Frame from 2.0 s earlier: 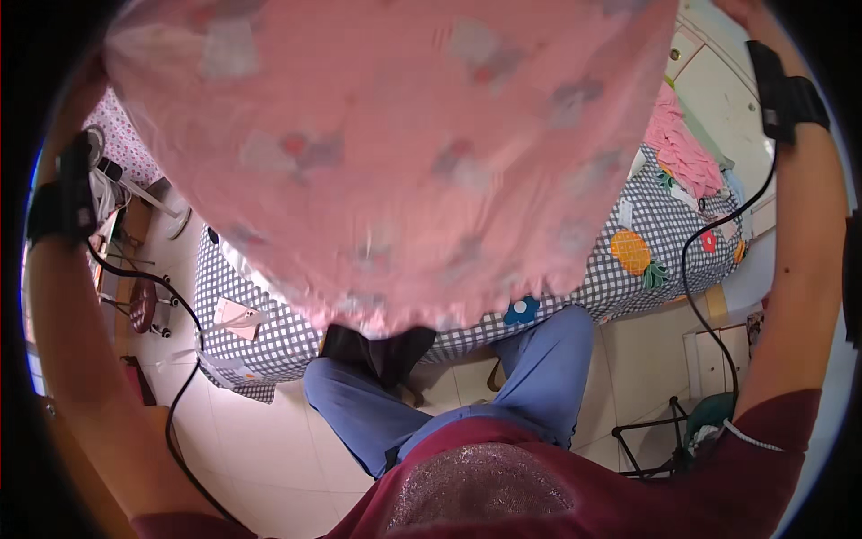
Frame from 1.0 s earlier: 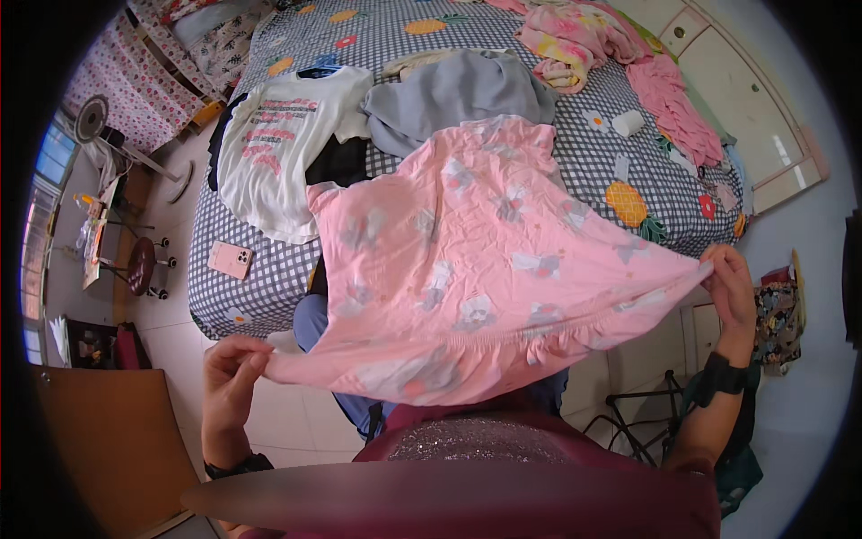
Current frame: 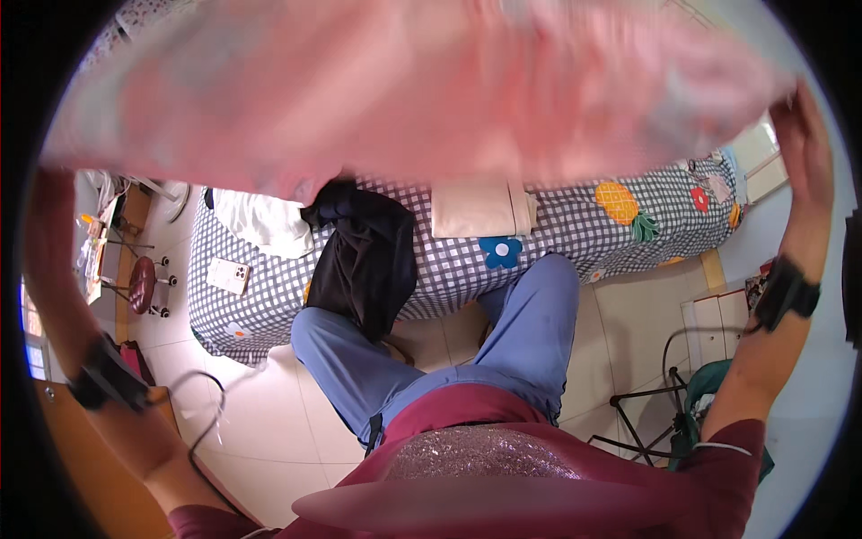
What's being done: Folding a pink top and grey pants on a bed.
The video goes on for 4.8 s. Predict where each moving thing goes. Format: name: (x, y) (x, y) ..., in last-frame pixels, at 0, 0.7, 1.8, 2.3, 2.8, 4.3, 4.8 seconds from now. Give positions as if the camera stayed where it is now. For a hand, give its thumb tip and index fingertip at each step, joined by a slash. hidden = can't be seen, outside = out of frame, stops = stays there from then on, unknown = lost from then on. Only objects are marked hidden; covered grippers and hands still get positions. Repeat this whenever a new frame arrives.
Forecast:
pink patterned top: (404, 92) (458, 282) (442, 221) (446, 219) (443, 219) (451, 220) (390, 200)
left hand: (59, 179)/(73, 157) (291, 388)/(296, 385) (312, 183)/(314, 178) (312, 286)/(297, 280) (338, 292)/(338, 294) (490, 287)/(478, 265) (484, 277)/(472, 271)
right hand: (802, 97)/(781, 76) (686, 296)/(683, 305) (535, 122)/(538, 131) (586, 208)/(587, 209) (589, 216)/(587, 223) (599, 222)/(598, 221) (349, 235)/(343, 223)

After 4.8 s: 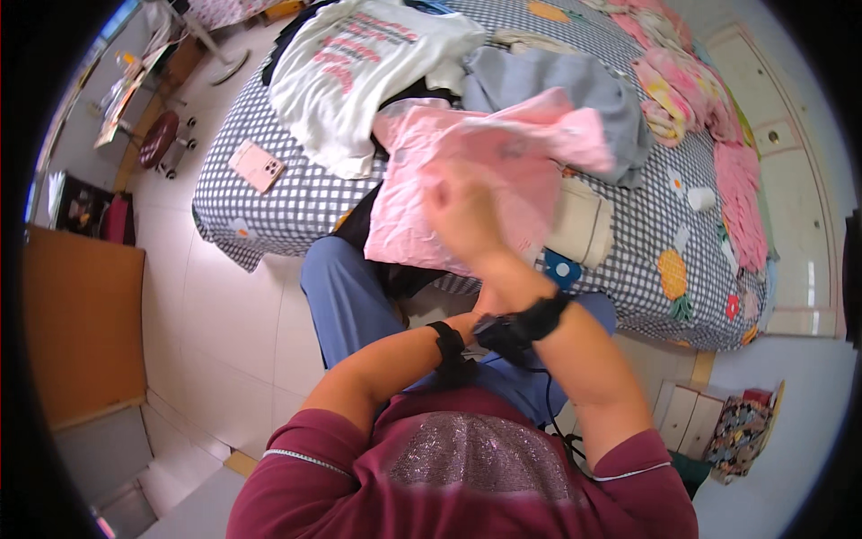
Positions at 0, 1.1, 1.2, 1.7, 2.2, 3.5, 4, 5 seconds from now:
pink patterned top: (471, 162) (465, 186) (461, 192) (462, 189) (464, 187) (516, 106) (580, 142) (714, 129)
left hand: (530, 286)/(519, 272) (406, 210)/(414, 200) (397, 238)/(399, 235) (394, 245)/(388, 246) (387, 231)/(392, 243) (371, 53)/(383, 37) outside outside
right hand: (432, 189)/(431, 172) (463, 293)/(479, 255) (489, 298)/(504, 268) (533, 287)/(528, 266) (560, 271)/(557, 266) (705, 135)/(713, 126) (802, 218)/(813, 219) (813, 252)/(817, 239)

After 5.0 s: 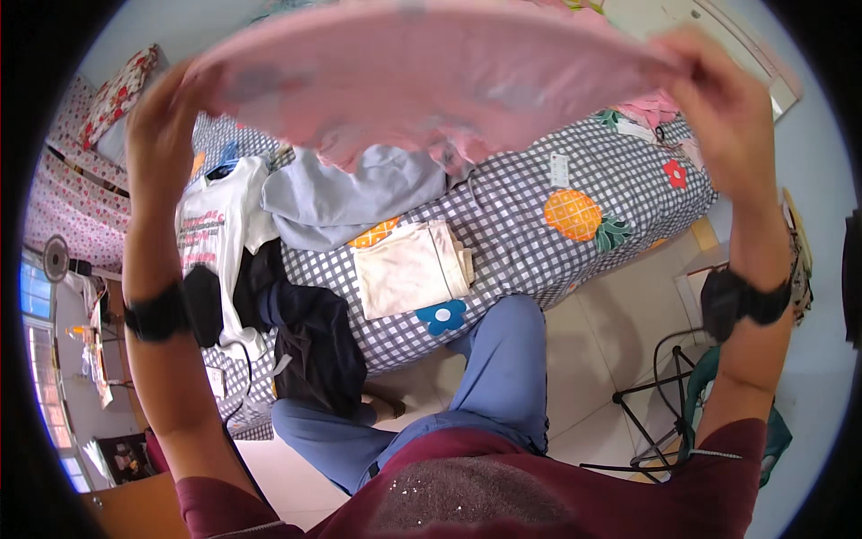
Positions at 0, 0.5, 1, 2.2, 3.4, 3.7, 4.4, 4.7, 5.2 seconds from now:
pink patterned top: (424, 81) (409, 274) (408, 270) (408, 276) (393, 289) (405, 304) (422, 302) (415, 298) (411, 252)
small white remote control: (559, 170) (559, 170) (558, 166) (626, 140) stops
left hand: (201, 82)/(210, 73) (360, 373)/(364, 360) (362, 370)/(368, 358) (365, 369)/(370, 357) (338, 351)/(343, 338) (344, 382)/(351, 375) (392, 398)/(404, 390) (374, 390)/(383, 379) (336, 248)/(338, 241)
right hand: (664, 74)/(651, 50) (504, 353)/(497, 352) (546, 179)/(572, 171) (492, 306)/(501, 279) (486, 335)/(482, 309) (545, 322)/(533, 314) (544, 349)/(527, 343) (546, 320)/(537, 312) (455, 183)/(453, 187)

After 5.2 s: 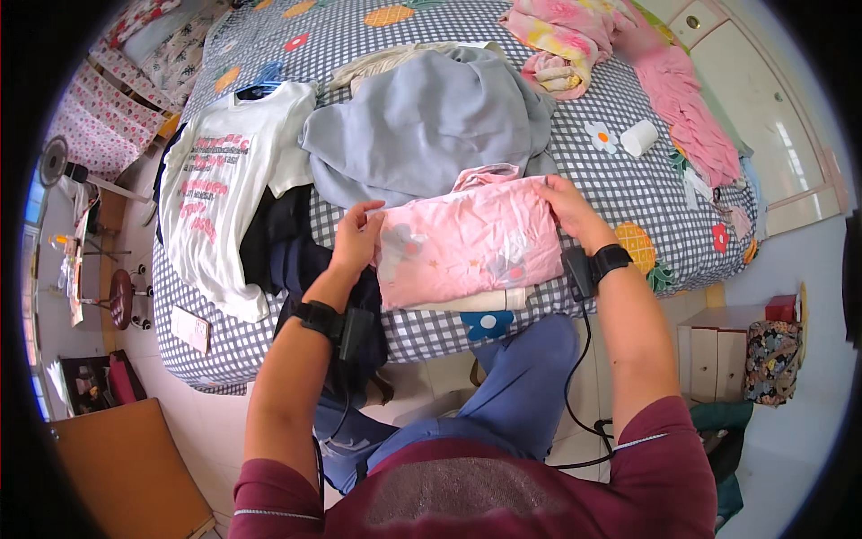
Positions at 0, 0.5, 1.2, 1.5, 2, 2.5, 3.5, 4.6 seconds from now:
pink patterned top: (467, 243) (461, 239) (461, 241) (464, 239) (464, 234) (470, 238) (470, 236) (476, 265)
left hand: (383, 215)/(385, 207) (424, 253)/(429, 233) (437, 261)/(393, 215) (427, 249)/(390, 210) (454, 242)/(419, 198) (427, 237)/(403, 195) (451, 275)/(432, 230) (390, 237)/(381, 223)
right hand: (533, 182)/(526, 185) (535, 211)/(535, 196) (512, 213)/(524, 188) (530, 201)/(539, 181) (478, 219)/(479, 193) (525, 212)/(528, 186) (548, 287)/(547, 254) (570, 207)/(572, 192)

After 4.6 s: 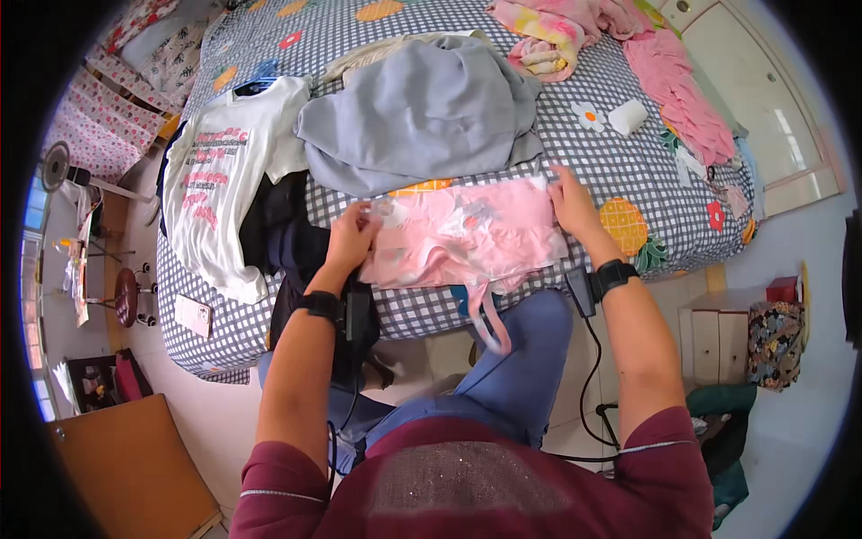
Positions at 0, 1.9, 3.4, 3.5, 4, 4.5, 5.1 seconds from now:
pink patterned top: (465, 240) (459, 241) (521, 223) (516, 228) (519, 227) (472, 240) (468, 240)
left hand: (380, 216)/(372, 203) (390, 217)/(372, 213) (485, 222)/(463, 225) (492, 221)/(470, 232) (488, 203)/(485, 201) (354, 228)/(398, 232) (403, 262)/(400, 244)
right hand: (555, 181)/(557, 167) (491, 222)/(501, 187) (541, 237)/(529, 221) (541, 241)/(523, 229) (528, 233)/(523, 224) (476, 340)/(488, 316) (482, 333)/(480, 330)

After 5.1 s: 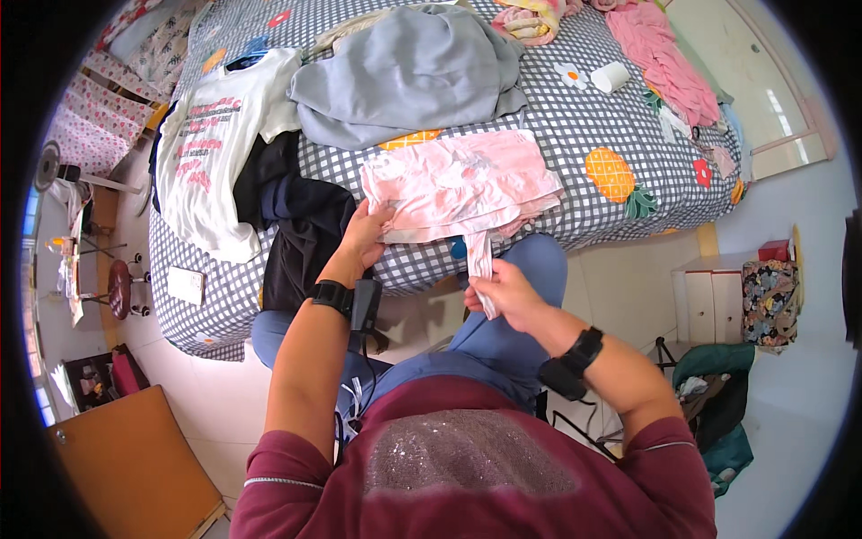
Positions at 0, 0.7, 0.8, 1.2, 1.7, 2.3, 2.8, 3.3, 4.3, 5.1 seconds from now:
pink patterned top: (458, 185) (456, 183) (457, 182) (501, 168) (503, 178) (510, 176) (511, 173) (494, 183) (460, 163) (438, 189)
left hand: (395, 210)/(391, 194) (394, 205)/(397, 194) (393, 200)/(393, 193) (467, 149)/(459, 131) (466, 161)/(454, 145) (509, 129)/(507, 125) (519, 200)/(522, 161) (518, 201)/(509, 166) (446, 161)/(439, 151) (413, 197)/(390, 189)
right hand: (476, 274)/(473, 273) (457, 195)/(470, 162) (449, 199)/(464, 165) (467, 221)/(474, 194) (466, 244)/(474, 225) (503, 209)/(502, 212) (516, 178)/(522, 160) (508, 147)/(500, 128) (448, 191)/(439, 156) (434, 181)/(429, 152)

